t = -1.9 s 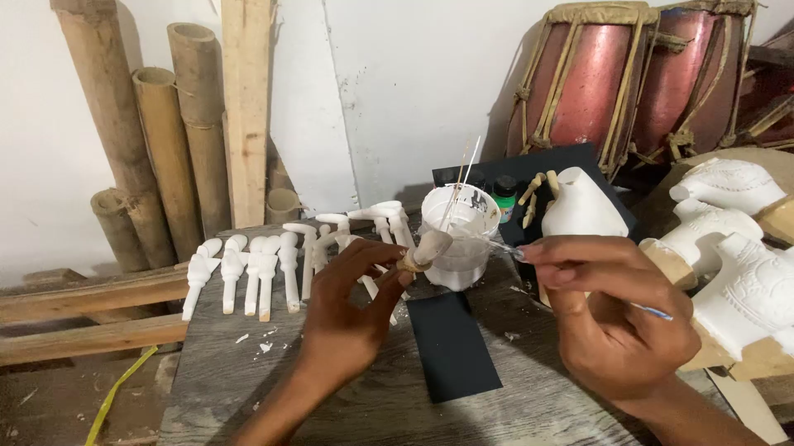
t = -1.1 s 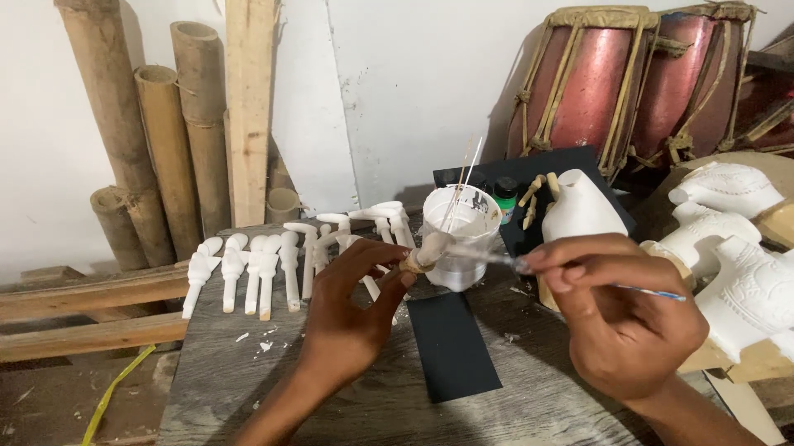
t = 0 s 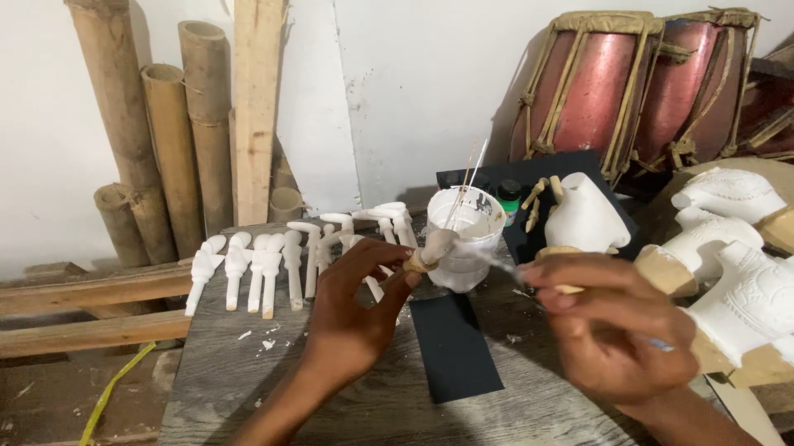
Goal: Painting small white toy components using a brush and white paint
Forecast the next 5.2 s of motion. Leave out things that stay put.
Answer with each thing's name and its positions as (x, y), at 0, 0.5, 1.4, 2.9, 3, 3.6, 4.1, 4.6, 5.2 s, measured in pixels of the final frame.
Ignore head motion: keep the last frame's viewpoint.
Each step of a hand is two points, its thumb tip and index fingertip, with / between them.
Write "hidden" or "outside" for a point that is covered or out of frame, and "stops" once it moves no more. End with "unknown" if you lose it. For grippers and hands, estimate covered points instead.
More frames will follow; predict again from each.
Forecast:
carved wooden puppet arm with white-painted tip: (421, 260) (421, 259) (421, 259) (422, 260) (421, 260) (423, 261) (401, 240) (385, 232) (400, 238)
thin blue-handled paintbrush: (552, 287) (516, 314) (522, 305) (520, 306) (527, 303) (525, 308) (529, 184) (471, 205) (521, 202)
left hand: (418, 272)/(416, 258) (418, 275)/(414, 259) (416, 274)/(413, 261) (422, 274)/(419, 261) (419, 273)/(417, 263) (427, 279)/(417, 263) (397, 254)/(394, 240) (379, 242)/(384, 238) (390, 249)/(397, 238)
right hand: (555, 303)/(559, 304) (510, 323)/(515, 331) (522, 316)/(529, 318) (522, 320)/(523, 318) (535, 327)/(530, 313) (517, 322)/(524, 320) (529, 186)/(542, 167) (464, 208)/(469, 198) (523, 197)/(535, 196)

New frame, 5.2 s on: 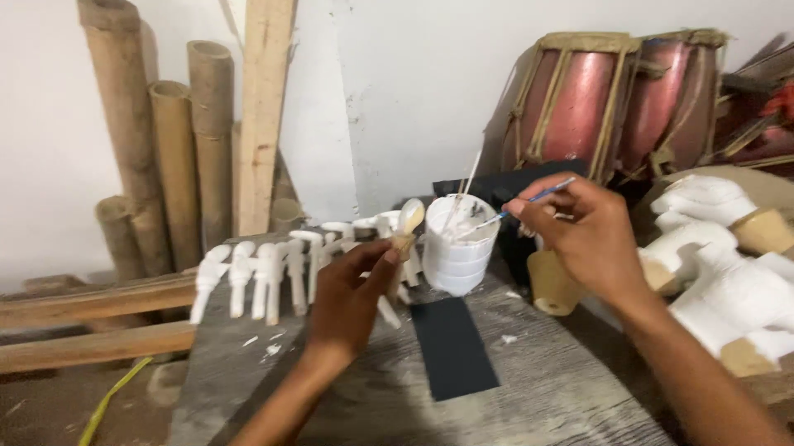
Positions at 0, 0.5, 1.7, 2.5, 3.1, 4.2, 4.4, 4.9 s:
carved wooden puppet arm with white-painted tip: (402, 244) (411, 255) (413, 255) (426, 268) stops
thin blue-handled paintbrush: (511, 209) (521, 202) (522, 201) (546, 234) (525, 278) (528, 286) (518, 303) (519, 300)
left hand: (393, 254)/(398, 245) (402, 262)/(409, 253) (406, 262)/(420, 268) (416, 270)/(431, 269) (416, 270)/(425, 273) (421, 276)/(424, 272) (421, 278)/(418, 270) (423, 279)/(416, 268)
right hand: (513, 205)/(523, 204) (545, 192)/(555, 190) (533, 193)/(543, 193) (546, 233)/(568, 235) (527, 290)/(534, 292) (536, 306)/(524, 297) (519, 317)/(523, 306) (524, 316)/(529, 307)

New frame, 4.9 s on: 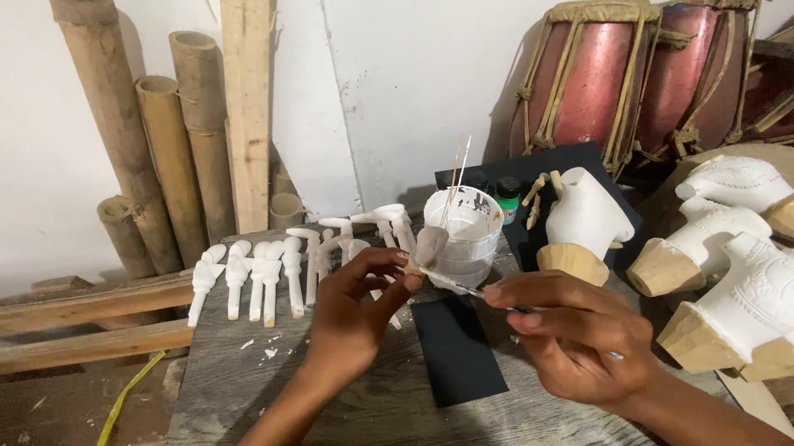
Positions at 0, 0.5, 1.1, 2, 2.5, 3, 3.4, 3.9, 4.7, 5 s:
thin blue-handled paintbrush: (519, 310) (529, 308) (533, 292) (535, 295) (526, 300) (526, 302) (528, 300) (530, 302) (529, 311) (533, 300)
left hand: (418, 280)/(410, 268) (416, 280)/(409, 265) (414, 277)/(422, 263) (410, 273)/(425, 257) (411, 275)/(431, 264) (419, 281)/(445, 285) (418, 281)/(442, 285) (419, 283)/(439, 279) (415, 280)/(431, 273) (415, 281)/(434, 271)
right hand: (524, 329)/(529, 318) (539, 320)/(551, 318) (535, 303)/(548, 300) (538, 309)/(544, 305) (533, 315)/(539, 311) (544, 323)/(524, 313) (539, 322)/(541, 314) (549, 323)/(531, 319) (538, 335)/(530, 328) (551, 319)/(536, 315)

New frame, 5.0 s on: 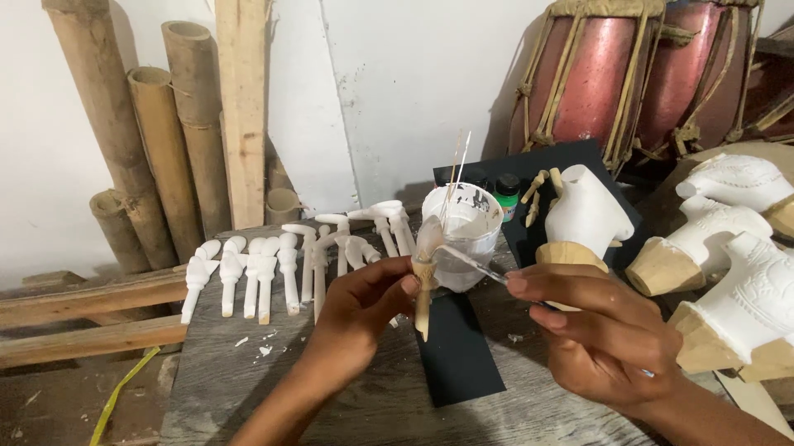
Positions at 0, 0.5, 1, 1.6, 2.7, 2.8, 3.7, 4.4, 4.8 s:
thin blue-handled paintbrush: (536, 301) (536, 308) (527, 315) (520, 314) (532, 306) (535, 305) (534, 304) (547, 309) (546, 315)
left hand: (415, 279)/(433, 270) (415, 282)/(431, 271) (417, 281)/(433, 268) (416, 281)/(431, 272) (419, 283)/(421, 273) (415, 282)/(425, 269) (413, 276)/(425, 284) stops
right hand: (554, 320)/(539, 316) (543, 328)/(532, 320) (534, 333)/(527, 328) (533, 335)/(526, 333) (540, 318)/(546, 316) (540, 317)/(551, 317) (550, 326)/(540, 324) (553, 326)/(560, 322) (558, 336)/(548, 329)

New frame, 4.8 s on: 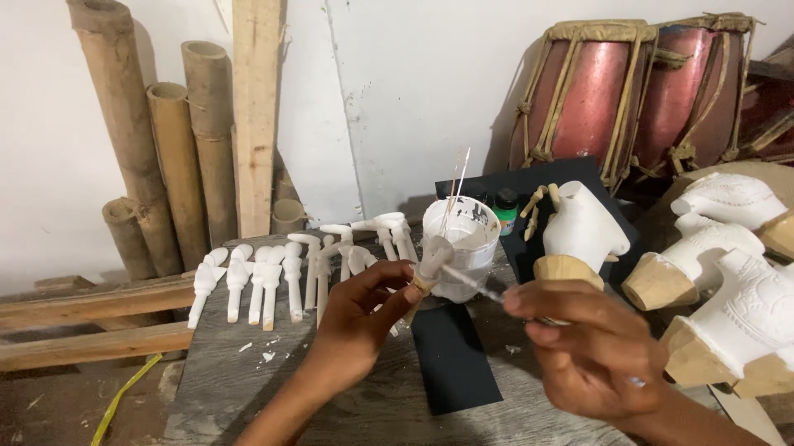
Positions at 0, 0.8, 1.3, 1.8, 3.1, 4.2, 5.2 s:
carved wooden puppet arm with white-painted tip: (422, 281) (418, 280) (417, 282) (418, 281) (407, 281) (408, 275) (403, 269)
thin blue-handled paintbrush: (537, 320) (519, 331) (522, 321) (532, 311) (511, 338) (497, 339) (516, 339)
left hand: (419, 289)/(424, 286) (418, 290)/(418, 279) (417, 295)/(411, 282) (421, 296)/(415, 281) (413, 294)/(397, 280) (404, 287)/(395, 279) (399, 276)/(393, 280)
right hand: (547, 340)/(539, 334) (529, 353)/(527, 347) (527, 338)/(517, 330) (530, 326)/(542, 330) (517, 388)/(504, 346) (500, 355)/(499, 351) (520, 367)/(516, 351)

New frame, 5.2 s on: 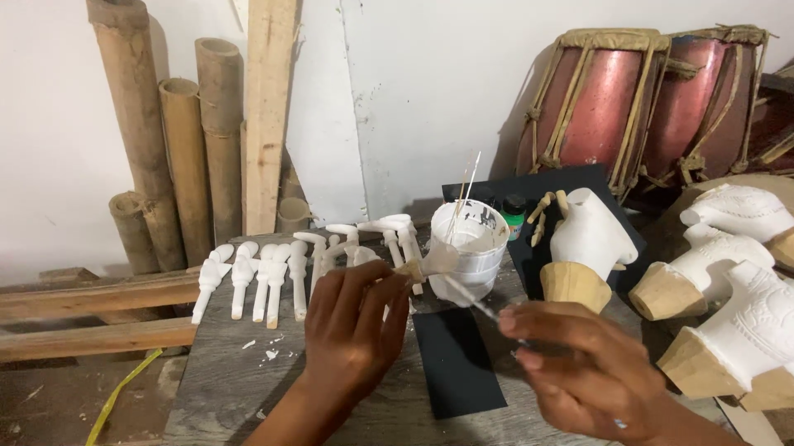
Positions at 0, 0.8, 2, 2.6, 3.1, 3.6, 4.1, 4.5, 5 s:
carved wooden puppet arm with white-painted tip: (411, 271) (410, 267) (387, 249) (402, 262) (393, 264) (395, 265) (405, 269) (420, 276) (421, 278)
thin blue-handled paintbrush: (524, 344) (554, 315) (472, 218) (502, 223) (449, 223) (486, 193) (546, 181) (534, 255) (532, 318)
left hand: (406, 278)/(400, 282) (415, 283)/(393, 271) (387, 263)/(375, 266) (404, 282)/(389, 266) (390, 281)/(383, 262) (393, 280)/(384, 260) (404, 283)/(402, 275) (418, 295)/(416, 286) (421, 297)/(414, 294)
right hand: (527, 373)/(523, 357) (568, 344)/(566, 328) (464, 229)/(459, 226) (494, 226)/(496, 222) (452, 240)/(462, 242) (483, 202)/(476, 202) (556, 169)/(560, 167) (543, 255)/(550, 253) (533, 325)/(533, 326)

